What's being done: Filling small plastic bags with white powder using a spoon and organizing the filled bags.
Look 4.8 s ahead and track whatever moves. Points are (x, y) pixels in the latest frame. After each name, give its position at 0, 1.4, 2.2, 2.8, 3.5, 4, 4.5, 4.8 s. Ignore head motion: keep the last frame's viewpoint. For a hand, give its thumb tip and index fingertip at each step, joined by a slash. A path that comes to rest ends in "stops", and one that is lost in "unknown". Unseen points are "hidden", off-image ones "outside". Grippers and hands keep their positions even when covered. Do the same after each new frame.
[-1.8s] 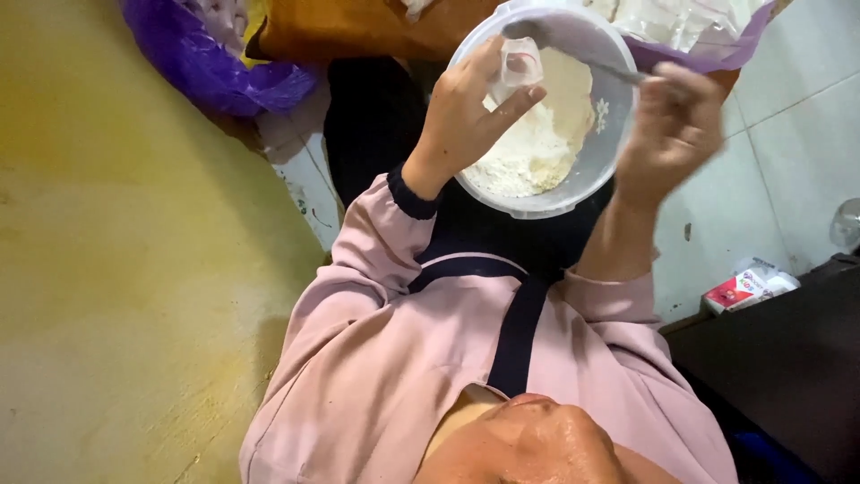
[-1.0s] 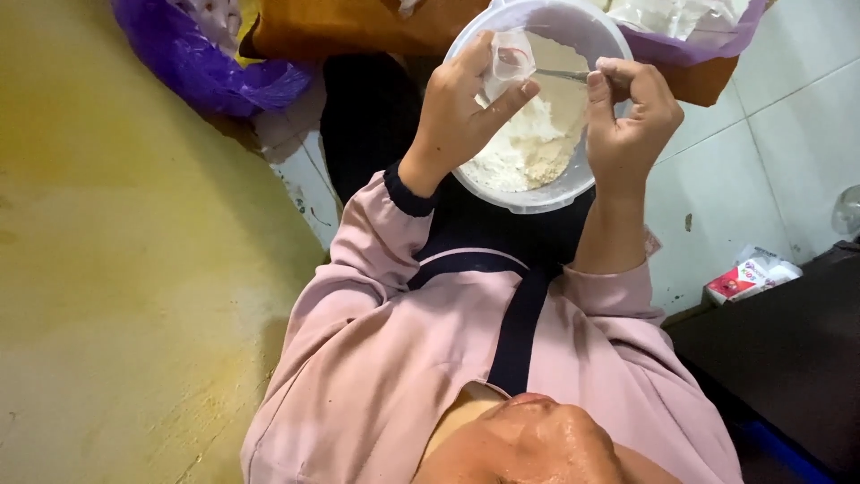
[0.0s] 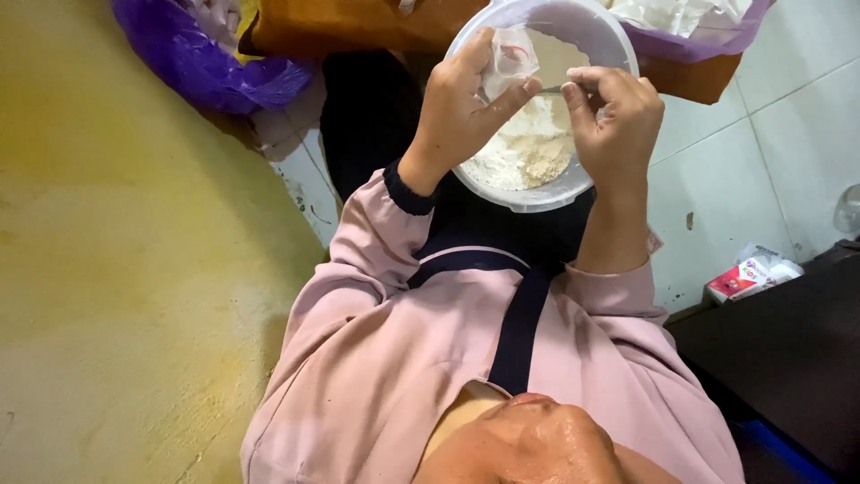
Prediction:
metal spoon: (552, 90) (685, 74) (672, 73) (550, 81) (542, 99) (541, 102) (645, 64) (691, 73)
small clear plastic bag: (511, 62) (532, 78) (522, 72) (496, 57) (498, 60) (496, 61) (513, 64) (527, 73)
left hand: (538, 88)/(509, 63) (545, 101)/(521, 55) (542, 94)/(518, 45) (528, 78)/(507, 36) (531, 85)/(503, 31) (530, 83)/(503, 34) (535, 90)/(499, 34) (544, 100)/(516, 38)
right hand: (563, 87)/(571, 76) (796, 93)/(793, 90) (768, 135)/(768, 125) (575, 78)/(581, 70) (561, 88)/(567, 78) (575, 86)/(577, 76) (745, 70)/(740, 69) (801, 97)/(803, 89)

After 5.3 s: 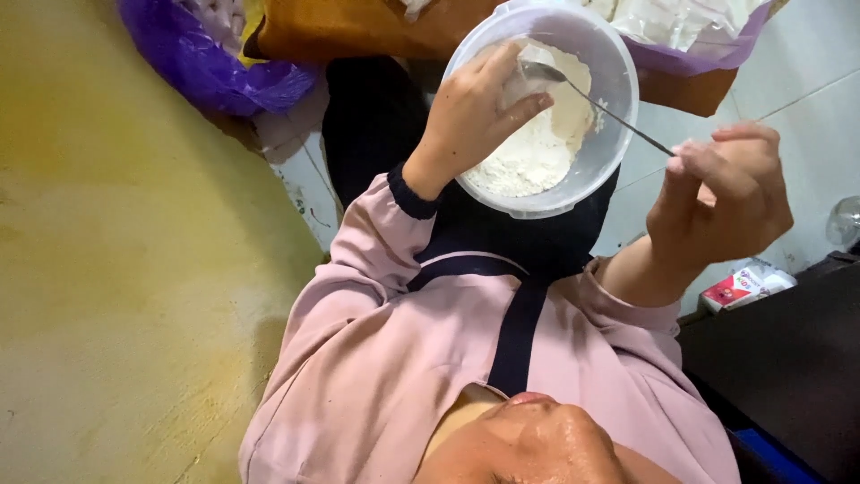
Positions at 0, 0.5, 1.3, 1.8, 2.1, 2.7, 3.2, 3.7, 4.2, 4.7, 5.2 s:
metal spoon: (611, 116) (613, 71) (564, 77) (567, 74) (556, 87) (550, 97) (559, 98) (663, 61) (687, 88) (642, 122) (562, 84)
small clear plastic bag: (524, 81) (514, 70) (503, 64) (502, 67) (503, 67) (505, 66) (504, 66) (535, 84) (542, 87) (533, 89) (503, 64)
left hand: (547, 102)/(522, 43) (537, 92)/(511, 36) (523, 83)/(510, 36) (530, 88)/(512, 42) (531, 92)/(514, 47) (533, 93)/(515, 48) (536, 92)/(514, 55) (550, 108)/(524, 54) (552, 110)/(528, 63) (548, 109)/(529, 64) (525, 80)/(511, 50)
right hand: (678, 155)/(680, 149) (675, 85)/(677, 77) (602, 71)/(607, 66) (597, 72)/(602, 67) (579, 80)/(583, 75) (568, 87)/(575, 82) (598, 81)/(601, 71) (761, 70)/(759, 62) (802, 111)/(801, 103) (709, 161)/(721, 156) (593, 78)/(599, 73)

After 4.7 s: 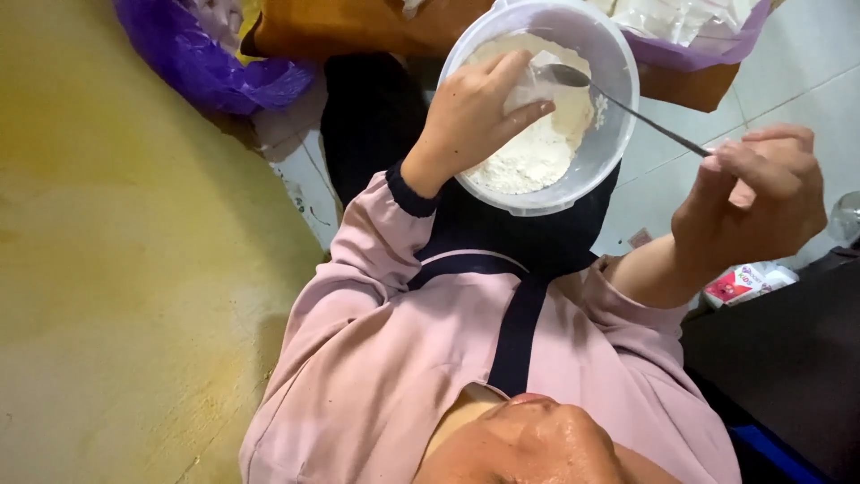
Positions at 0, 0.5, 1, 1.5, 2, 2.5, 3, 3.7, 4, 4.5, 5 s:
metal spoon: (642, 118) (562, 79) (548, 85) (544, 94) (538, 102) (569, 90) (688, 73) (607, 126) (632, 123) (603, 83) (556, 91)
small clear plastic bag: (532, 85) (501, 59) (504, 58) (505, 60) (503, 62) (507, 65) (533, 78) (534, 89) (530, 87) (520, 78) (510, 73)
left hand: (548, 105)/(528, 59) (523, 75)/(510, 45) (531, 80)/(503, 56) (529, 84)/(503, 41) (530, 85)/(505, 41) (533, 90)/(502, 46) (542, 100)/(521, 54) (544, 112)/(528, 64) (551, 109)/(525, 53) (542, 98)/(527, 54) (537, 99)/(505, 42)
right hand: (710, 158)/(722, 152) (593, 74)/(599, 68) (565, 82)/(573, 71) (562, 91)/(568, 79) (561, 95)/(567, 83) (620, 84)/(623, 74) (798, 94)/(798, 93) (655, 137)/(672, 139) (697, 165)/(707, 164) (646, 83)/(657, 77) (579, 87)/(583, 80)

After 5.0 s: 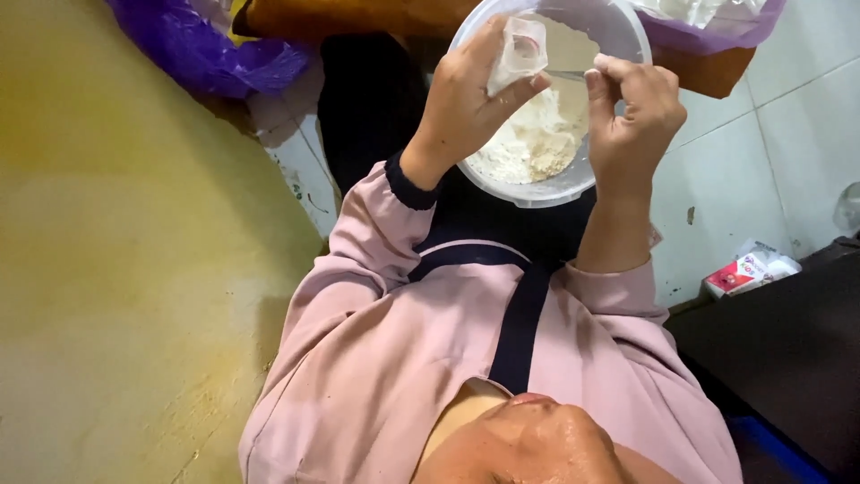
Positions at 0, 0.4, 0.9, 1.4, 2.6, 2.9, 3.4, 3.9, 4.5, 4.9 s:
metal spoon: (566, 74) (563, 83) (563, 86) (564, 88) (668, 85) (639, 112) (623, 51) (586, 62) (581, 61) (570, 75)
small clear plastic bag: (519, 54) (522, 55) (523, 56) (524, 55) (545, 67) (543, 70) (532, 53) stops
left hand: (546, 83)/(514, 20) (550, 86)/(519, 23) (552, 89)/(519, 22) (552, 89)/(518, 19) (561, 95)/(538, 43) (559, 94)/(537, 40) (550, 81)/(533, 23) (554, 91)/(528, 19) (552, 83)/(531, 20) (553, 88)/(531, 29)
right hand: (590, 70)/(595, 62) (578, 73)/(585, 65) (574, 75)/(581, 70) (580, 74)/(586, 67) (786, 107)/(793, 98) (701, 145)/(706, 144) (697, 56)/(698, 51) (622, 51)/(630, 49) (612, 57)/(618, 51) (590, 70)/(593, 60)

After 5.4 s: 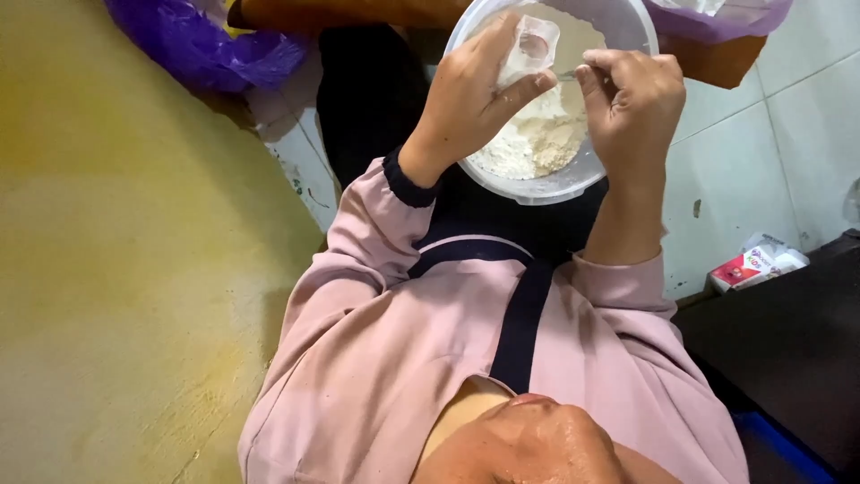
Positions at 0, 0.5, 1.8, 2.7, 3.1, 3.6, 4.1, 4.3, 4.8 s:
metal spoon: (567, 74) (580, 76) (648, 111) (688, 89) (588, 74) (569, 67) (567, 76) (567, 79) (570, 85)
small clear plastic bag: (531, 50) (528, 55) (543, 70) (541, 63) (523, 50) stops
left hand: (556, 83)/(532, 31) (555, 90)/(526, 16) (566, 97)/(537, 36) (565, 100)/(530, 25) (556, 81)/(528, 10) (555, 82)/outside (559, 86)/outside (561, 86)/outside (559, 87)/(527, 6)
right hand: (577, 65)/(584, 59) (614, 61)/(618, 52) (715, 162)/(730, 165) (802, 162)/(792, 158) (624, 60)/(635, 54) (592, 64)/(596, 56) (576, 73)/(585, 66) (575, 75)/(586, 65) (587, 74)/(593, 63)

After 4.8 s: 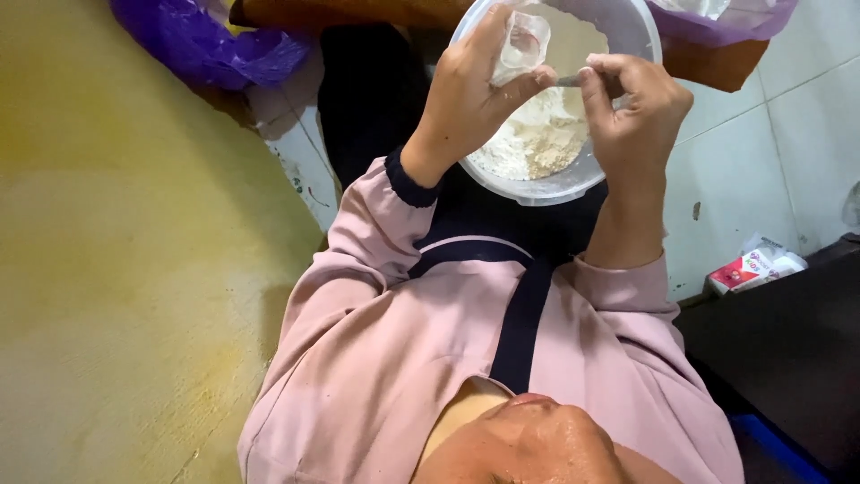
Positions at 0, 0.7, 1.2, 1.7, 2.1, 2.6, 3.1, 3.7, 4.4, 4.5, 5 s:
metal spoon: (568, 82) (697, 75) (654, 97) (598, 119) (705, 74) (573, 68) (565, 82) (563, 82) (563, 87) (562, 88) (629, 74)
small clear plastic bag: (521, 47) (545, 63) (545, 67) (545, 65) (537, 59) (526, 54) (525, 51) (525, 50) (526, 51) (526, 51) (524, 60)
left hand: (557, 84)/(526, 2) (570, 101)/(537, 29) (568, 98)/(540, 43) (568, 96)/(538, 41) (565, 89)/(536, 33) (561, 84)/(534, 18) (560, 83)/(533, 8) (559, 85)/(534, 12) (558, 82)/(530, 17) (557, 83)/(533, 18) (558, 93)/(534, 25)
right hand: (585, 71)/(592, 60) (826, 83)/(835, 78) (759, 106)/(768, 100) (633, 150)/(642, 157) (793, 179)/(796, 151) (592, 78)/(595, 63) (575, 82)/(577, 66) (565, 86)/(570, 74) (571, 86)/(576, 74) (574, 85)/(578, 73) (696, 67)/(697, 55)

